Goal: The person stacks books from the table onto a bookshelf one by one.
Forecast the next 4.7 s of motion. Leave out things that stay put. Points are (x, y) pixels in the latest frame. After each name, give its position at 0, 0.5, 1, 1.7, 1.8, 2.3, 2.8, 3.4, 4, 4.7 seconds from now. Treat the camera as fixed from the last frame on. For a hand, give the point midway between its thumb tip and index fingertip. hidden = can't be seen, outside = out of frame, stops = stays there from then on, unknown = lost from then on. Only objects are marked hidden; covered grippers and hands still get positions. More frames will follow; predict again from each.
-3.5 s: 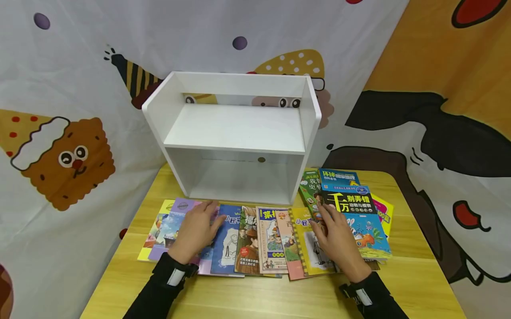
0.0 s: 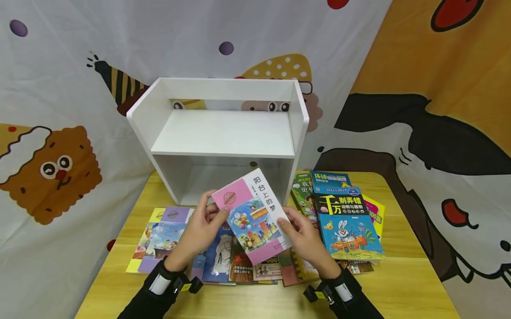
pink and white picture book: (252, 216) (255, 225) (248, 216) (237, 198) (237, 197) (229, 172) (222, 159) (226, 151) (227, 141) (228, 131)
left hand: (226, 201) (232, 203) (222, 196) (201, 191) (200, 190) (198, 174) (192, 162) (199, 162) (199, 151) (199, 141)
right hand: (280, 216) (280, 218) (289, 202) (278, 209) (277, 207) (271, 179) (260, 163) (260, 163) (262, 152) (260, 142)

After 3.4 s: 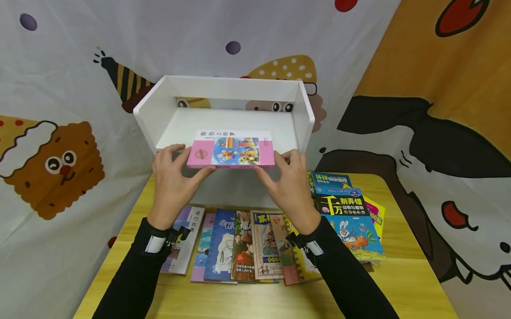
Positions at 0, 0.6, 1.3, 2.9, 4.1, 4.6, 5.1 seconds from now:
pink and white picture book: (232, 149) (232, 139) (233, 130) stops
blue and black book with cartoon rabbit: (350, 222) (350, 222) (350, 222) (347, 223) (344, 222) (354, 207) (315, 210)
left hand: (204, 160) (204, 148) (205, 139) (214, 216) (218, 216) (221, 210) (250, 198)
right hand: (266, 162) (267, 151) (265, 141) (369, 215) (372, 216) (379, 207) (345, 206)

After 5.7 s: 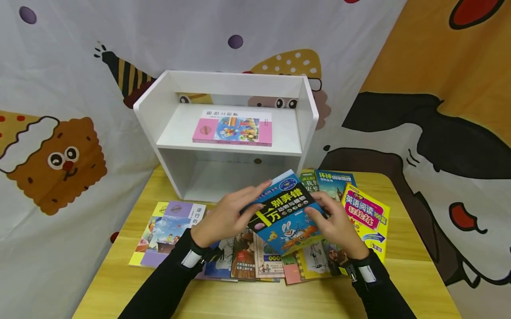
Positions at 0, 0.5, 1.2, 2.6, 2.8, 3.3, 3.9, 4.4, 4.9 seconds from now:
blue and black book with cartoon rabbit: (286, 214) (271, 192) (255, 189) (238, 186) (237, 188) (236, 194) (236, 193) (237, 186) (238, 180)
left hand: (267, 198) (231, 181) (212, 183) (208, 180) (210, 182) (212, 192) (212, 201) (215, 191) (216, 186)
right hand: (309, 206) (323, 193) (301, 199) (273, 191) (268, 194) (263, 201) (262, 208) (265, 201) (262, 201)

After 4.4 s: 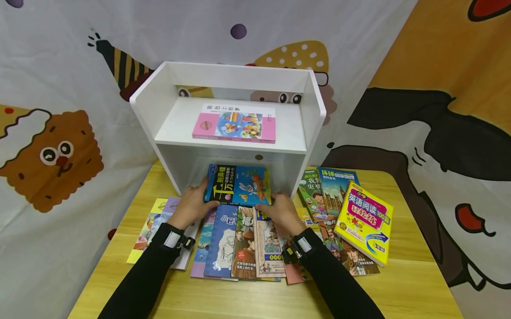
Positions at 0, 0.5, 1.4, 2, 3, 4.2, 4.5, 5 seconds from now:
blue and black book with cartoon rabbit: (238, 184) (240, 178) (238, 179) (239, 178) (247, 174) stops
blue Diary of a Wimpy Kid book: (222, 241) (222, 241) (222, 241) (222, 241) (223, 241) (218, 228) (228, 212) (246, 209)
left hand: (215, 188) (217, 183) (217, 186) (223, 187) (221, 220) (215, 203) (212, 192) (223, 194)
right hand: (266, 199) (264, 199) (264, 193) (268, 194) (248, 235) (255, 227) (258, 218) (270, 207)

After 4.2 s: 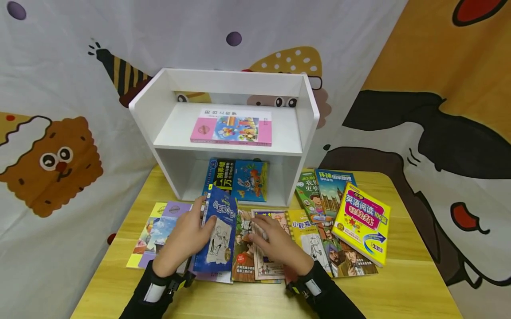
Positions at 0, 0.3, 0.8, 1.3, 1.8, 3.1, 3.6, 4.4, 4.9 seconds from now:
blue Diary of a Wimpy Kid book: (216, 229) (226, 213) (243, 210) (243, 223) (242, 217) (230, 179) (230, 155) (230, 138) (231, 128)
left hand: (214, 205) (209, 194) (220, 196) (220, 192) (218, 194) (194, 181) (195, 162) (197, 149) (200, 140)
right hand: (253, 228) (256, 219) (268, 208) (267, 213) (274, 205) (273, 188) (275, 160) (267, 147) (264, 144)

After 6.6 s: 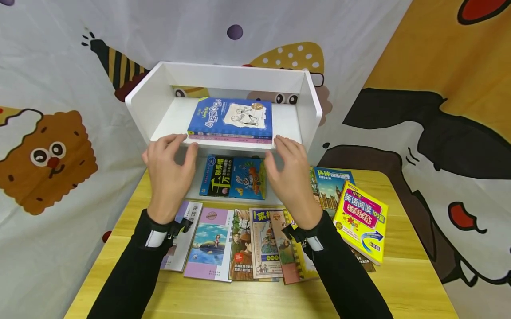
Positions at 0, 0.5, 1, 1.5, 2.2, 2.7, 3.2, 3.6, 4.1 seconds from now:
yellow English reading workbook: (360, 222) (360, 222) (360, 222) (359, 219) (360, 224) (353, 217) (357, 213) (360, 210) (333, 208)
left hand: (192, 141) (207, 172) (216, 215) (214, 222) (216, 223) (216, 224) (216, 223) (219, 220) (232, 195)
right hand: (272, 146) (272, 181) (304, 197) (355, 201) (382, 222) (374, 215) unknown

